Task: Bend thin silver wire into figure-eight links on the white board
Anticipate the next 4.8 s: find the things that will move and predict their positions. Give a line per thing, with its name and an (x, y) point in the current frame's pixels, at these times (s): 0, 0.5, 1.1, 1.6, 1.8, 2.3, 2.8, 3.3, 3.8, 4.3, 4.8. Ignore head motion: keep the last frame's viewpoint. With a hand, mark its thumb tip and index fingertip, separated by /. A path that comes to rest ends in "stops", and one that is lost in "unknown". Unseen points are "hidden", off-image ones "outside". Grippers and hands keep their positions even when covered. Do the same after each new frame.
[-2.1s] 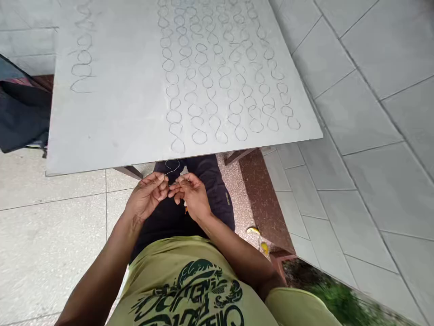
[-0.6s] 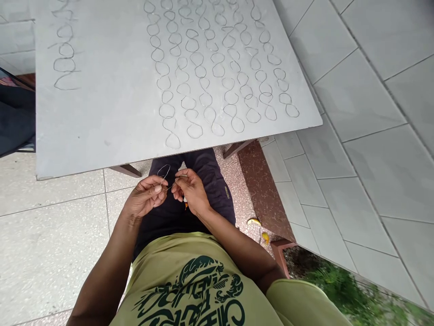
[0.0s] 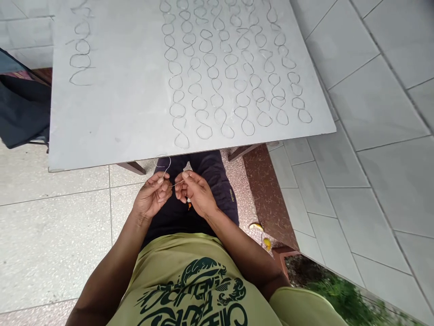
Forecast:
thin silver wire link: (168, 175) (175, 171) (181, 175) (178, 178) (179, 177) (177, 175) (174, 177) (173, 176) (169, 185) (163, 184) (160, 177)
left hand: (165, 181)/(168, 177) (175, 185)/(177, 182) (179, 184)/(181, 178) (165, 172)/(168, 173) (163, 168)/(166, 170) (152, 164)/(165, 167) (163, 177)/(164, 166) (155, 177)/(154, 165) (156, 166)/(168, 164) (141, 170)/(156, 167) (146, 168)/(152, 169)
right hand: (186, 172)/(179, 180) (193, 169)/(184, 173) (183, 187)/(181, 195) (179, 191)/(181, 201) (182, 189)/(184, 199) (181, 189)/(180, 198) (176, 192)/(176, 201) (177, 191)/(177, 200) (176, 193)/(176, 202) (173, 193)/(173, 203) (180, 189)/(175, 197)

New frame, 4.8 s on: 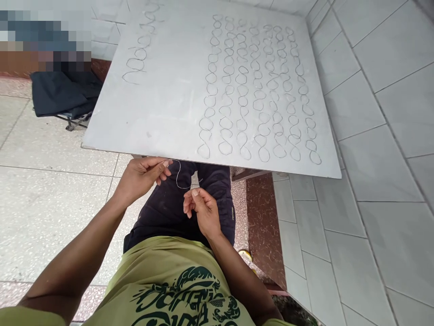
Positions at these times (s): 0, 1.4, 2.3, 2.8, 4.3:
thin silver wire link: (179, 175) (174, 169) (133, 117) (120, 89) (128, 91)
thin silver wire link: (207, 120) (207, 120) (207, 120) (207, 120) (193, 117)
left hand: (171, 164)/(174, 166) (166, 168)/(171, 169) (134, 113)/(137, 116) (118, 89)/(120, 91) (185, 117)/(186, 115)
right hand: (194, 191)/(186, 197) (189, 181)/(182, 190) (184, 195)/(182, 204) (183, 200)/(182, 209) (183, 199)/(182, 207)

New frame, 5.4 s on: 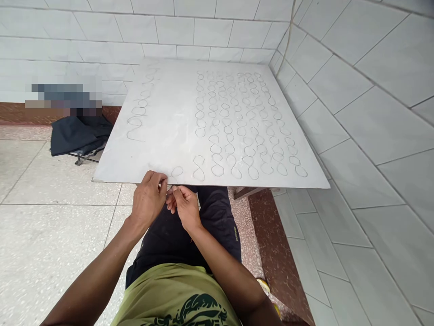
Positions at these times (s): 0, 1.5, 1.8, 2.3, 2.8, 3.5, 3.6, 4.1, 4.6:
thin silver wire link: (174, 175) (177, 200) (177, 196) (179, 202) (179, 199) (183, 198) (184, 199) (183, 197) (181, 205)
small white tool with orange tip: (174, 206) hidden (191, 233) (194, 231) (194, 235) (196, 231) (196, 230) (197, 228) (197, 226)
left hand: (165, 181)/(167, 182) (174, 187)/(177, 190) (171, 186)/(177, 181) (176, 190)/(178, 190) (182, 197)/(181, 195) (186, 204)/(183, 210) (186, 204)/(183, 211) (180, 201)/(184, 203) (175, 202)/(179, 196)
right hand: (173, 186)/(169, 195) (183, 204)/(180, 212) (185, 202)/(184, 213) (187, 200)/(184, 211) (184, 204)/(184, 214) (189, 199)/(186, 206) (189, 198)/(188, 208) (192, 194)/(189, 204) (192, 199)/(188, 207)

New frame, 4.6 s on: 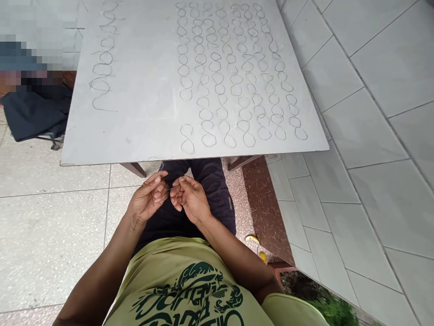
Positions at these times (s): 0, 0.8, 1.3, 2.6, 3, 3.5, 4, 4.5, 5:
small white tool with orange tip: (188, 203) (188, 201) (187, 206) (187, 208) (187, 204) (184, 211) stops
left hand: (161, 181)/(165, 174) (165, 185)/(169, 184) (169, 183)/(174, 180) (159, 176)/(165, 178) (150, 159)/(164, 164) (163, 182)/(162, 166) (148, 173)/(157, 161) (146, 171)/(146, 159) (146, 170)/(146, 157)
right hand: (179, 176)/(176, 184) (196, 164)/(187, 176) (182, 187)/(177, 194) (180, 188)/(178, 198) (183, 184)/(181, 194) (181, 187)/(179, 197) (180, 188)/(179, 197) (180, 185)/(180, 195) (179, 188)/(177, 198)

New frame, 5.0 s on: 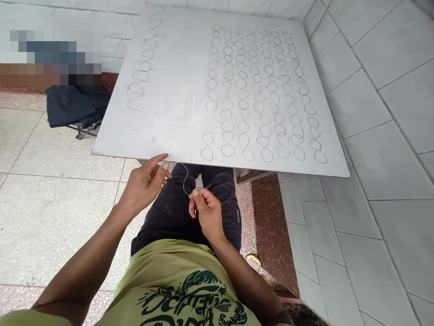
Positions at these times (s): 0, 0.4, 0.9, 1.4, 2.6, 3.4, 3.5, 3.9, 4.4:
thin silver wire link: (186, 178) (182, 179) (186, 174) (179, 174) (128, 122) stops
thin silver wire link: (207, 146) (207, 146) (207, 146) (207, 146) (207, 146) (201, 141) (197, 151) (195, 172) (199, 176)
left hand: (169, 167)/(169, 156) (168, 168)/(176, 162) (174, 183)/(173, 181) (166, 168)/(169, 171) (132, 123)/(132, 121) (195, 137)/(198, 137) (193, 139)/(197, 138) (197, 154)/(196, 155) (196, 163)/(196, 163)
right hand: (195, 190)/(191, 200) (189, 192)/(188, 202) (195, 186)/(190, 195) (183, 187)/(178, 194) (186, 197)/(183, 207) (190, 194)/(187, 203) (193, 190)/(190, 197) (198, 178)/(191, 183) (206, 179)/(199, 185)

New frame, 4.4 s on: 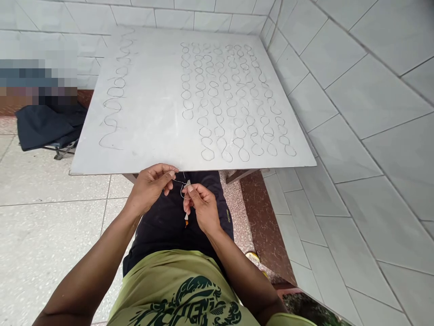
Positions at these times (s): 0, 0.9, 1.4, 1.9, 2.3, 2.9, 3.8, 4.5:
thin silver wire link: (182, 184) (181, 183) (186, 180) (179, 176) (177, 180) (174, 183) (174, 185) (171, 189)
left hand: (177, 172)/(178, 172) (185, 189)/(183, 191) (170, 188)/(167, 188) (182, 197)/(180, 192) (173, 192)/(175, 184) (167, 182)/(172, 184) (176, 191)/(177, 190) (166, 185)/(171, 187)
right hand: (189, 186)/(184, 193) (190, 187)/(185, 192) (195, 181)/(189, 184) (187, 184)/(182, 189) (185, 185)/(180, 190) (182, 196)/(176, 201) (184, 191)/(181, 206) (185, 192)/(182, 207)

